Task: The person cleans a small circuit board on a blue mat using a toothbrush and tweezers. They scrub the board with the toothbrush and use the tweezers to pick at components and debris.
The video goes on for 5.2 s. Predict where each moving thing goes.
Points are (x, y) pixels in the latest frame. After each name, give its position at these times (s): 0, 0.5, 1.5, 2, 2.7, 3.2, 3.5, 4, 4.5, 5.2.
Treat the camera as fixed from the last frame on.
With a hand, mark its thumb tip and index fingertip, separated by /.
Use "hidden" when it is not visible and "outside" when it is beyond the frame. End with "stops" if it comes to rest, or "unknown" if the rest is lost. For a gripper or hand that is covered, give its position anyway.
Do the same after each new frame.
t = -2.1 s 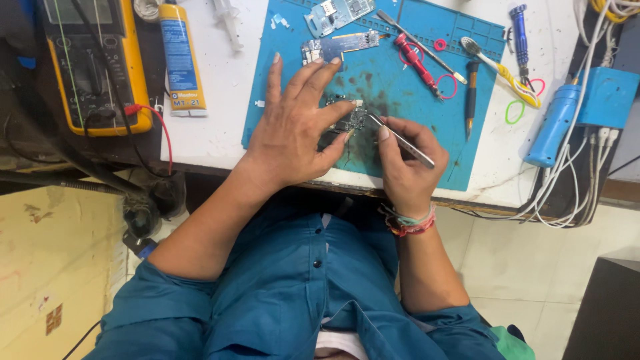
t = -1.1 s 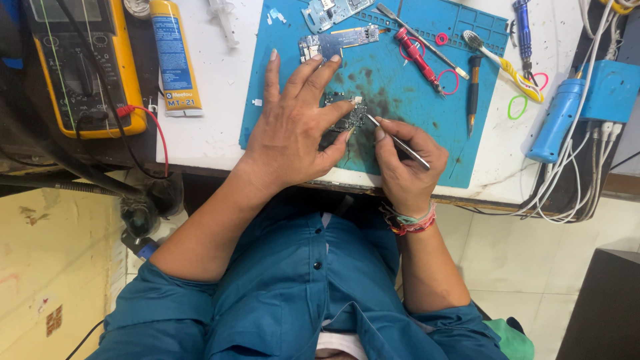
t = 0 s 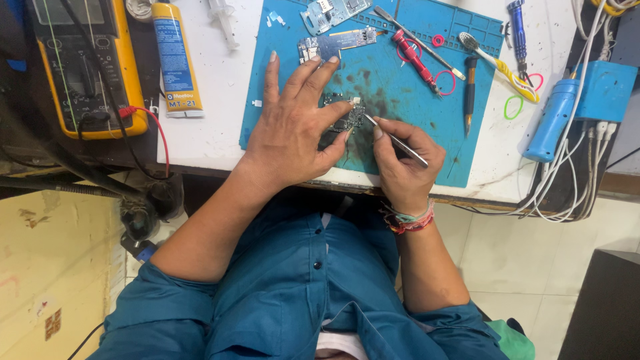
yellow and white toothbrush: (500, 67) (500, 67) (500, 67) (500, 67) (500, 67) (500, 67) (500, 67) (507, 61) (398, 138) (392, 130)
metal tweezers: (396, 140) (396, 139) (396, 140) (397, 140) (397, 139) (398, 139) (451, 136) (458, 110) stops
right hand: (379, 131)/(381, 122) (380, 130)/(381, 121) (380, 131)/(381, 122) (381, 131)/(382, 122) (381, 130)/(382, 121) (381, 130)/(382, 121) (451, 112)/(431, 123) (514, 71)/(516, 52) (394, 141)/(388, 126) (399, 149)/(384, 121)

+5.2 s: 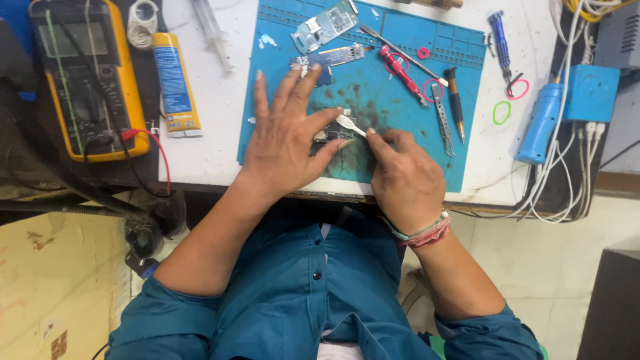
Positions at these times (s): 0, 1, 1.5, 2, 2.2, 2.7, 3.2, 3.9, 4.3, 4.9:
yellow and white toothbrush: (378, 141) (378, 139) (379, 140) (377, 144) (377, 141) (379, 144) (378, 146) (377, 150) (372, 137) (366, 124)
left hand: (345, 144)/(340, 111) (342, 143)/(336, 111) (344, 144)/(337, 109) (344, 145)/(333, 101) (346, 140)/(336, 96) (350, 143)/(341, 96) (354, 141)/(344, 95) (347, 143)/(336, 101) stops
right hand: (388, 158)/(371, 132) (386, 156)/(370, 137) (384, 153)/(371, 134) (381, 155)/(369, 138) (383, 151)/(372, 134) (382, 149)/(371, 131) (383, 151)/(372, 136) (385, 155)/(372, 138) (381, 148)/(371, 133) (360, 125)/(357, 105)

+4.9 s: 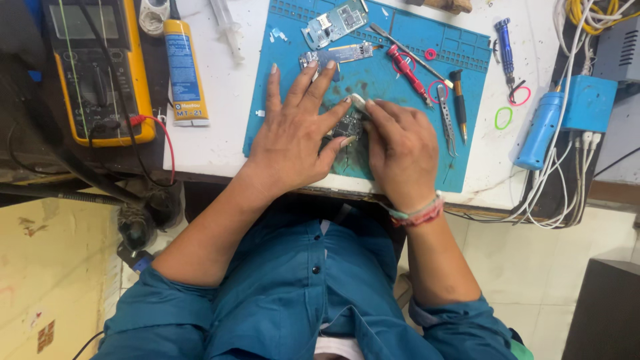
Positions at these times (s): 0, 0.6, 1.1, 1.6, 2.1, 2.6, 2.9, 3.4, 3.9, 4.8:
yellow and white toothbrush: (385, 122) (410, 129) (448, 124) (405, 119) (396, 129) (392, 120) (392, 117) (423, 108) (404, 127) (403, 131)
left hand: (348, 142)/(350, 98) (350, 145)/(345, 101) (345, 150)/(343, 101) (339, 152)/(341, 106) (338, 156)/(341, 107) (340, 153)/(346, 106) (340, 152)/(346, 105) (338, 151)/(347, 105) (341, 134)/(348, 112) (342, 132)/(352, 107)
right hand: (374, 123)/(372, 103) (377, 133)/(373, 123) (423, 118)/(414, 103) (380, 139)/(362, 132) (376, 145)/(352, 130) (377, 139)/(356, 128) (376, 132)/(354, 122) (397, 125)/(380, 112) (383, 144)/(361, 132) (382, 150)/(361, 136)

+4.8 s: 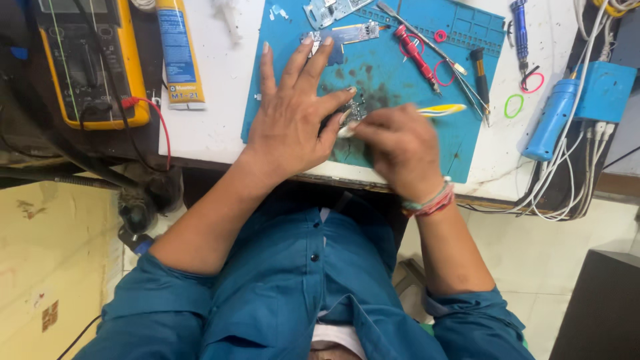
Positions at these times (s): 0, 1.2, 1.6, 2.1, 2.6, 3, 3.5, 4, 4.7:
yellow and white toothbrush: (403, 118) (417, 109) (410, 120) (422, 109) (419, 85) (396, 89) (410, 74) (410, 74) (418, 98)
left hand: (340, 121)/(350, 95) (341, 122)/(349, 98) (333, 115)/(349, 96) (346, 138)/(345, 92) (349, 131)/(344, 92) (352, 133)/(348, 90) (353, 130)/(348, 87) (351, 133)/(347, 89) (351, 138)/(345, 92)
right hand: (382, 139)/(360, 125) (386, 130)/(363, 119) (386, 130)/(366, 117) (396, 113)/(386, 104) (388, 112)/(363, 106) (374, 111)/(351, 106) (383, 108)/(359, 101) (378, 107)/(356, 101) (389, 111)/(375, 103)

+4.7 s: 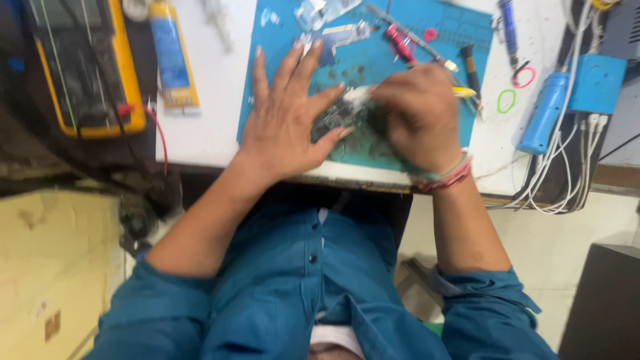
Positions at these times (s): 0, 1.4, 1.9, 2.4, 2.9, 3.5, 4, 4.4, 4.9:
yellow and white toothbrush: (412, 93) (375, 120) (405, 113) (406, 112) (395, 110) (393, 107) (396, 111) (384, 123) (379, 130)
left hand: (345, 134)/(339, 89) (340, 140)/(323, 82) (349, 135)/(325, 95) (345, 135)/(330, 98) (347, 138)/(327, 78) (352, 138)/(330, 71) (345, 135)/(325, 74) stops
right hand: (383, 106)/(369, 98) (348, 112)/(340, 102) (377, 91)/(376, 80) (379, 110)/(368, 101) (372, 108)/(352, 100) (367, 106)/(346, 97) (372, 106)/(354, 95) (357, 124)/(345, 115) (347, 119)/(341, 112)

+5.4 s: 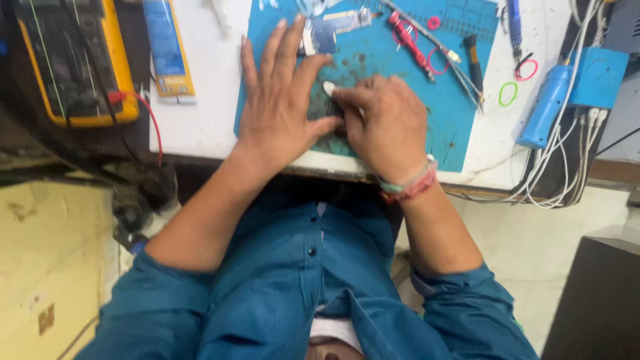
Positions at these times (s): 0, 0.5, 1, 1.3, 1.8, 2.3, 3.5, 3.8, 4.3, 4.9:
small dark circuit board: (338, 107) (346, 107) (354, 107) (346, 109) (349, 115) (344, 114) (350, 115) stops
yellow and white toothbrush: (377, 121) (415, 98) (411, 105) (412, 106) (397, 118) (386, 108) (402, 100) (402, 108) stops
left hand: (337, 125)/(324, 61) (346, 129)/(326, 79) (364, 131)/(337, 88) (348, 136)/(333, 78) (352, 136)/(344, 83) (347, 121)/(339, 90) (349, 136)/(333, 90) (350, 136)/(342, 91) (349, 135)/(340, 92) (353, 135)/(337, 87)
right hand: (344, 104)/(336, 96) (388, 80)/(389, 74) (401, 95)/(403, 77) (401, 100)/(401, 88) (384, 116)/(381, 111) (389, 110)/(398, 102) (392, 105)/(415, 104) (390, 113)/(414, 113) (384, 113)/(410, 114) (392, 104)/(416, 107)

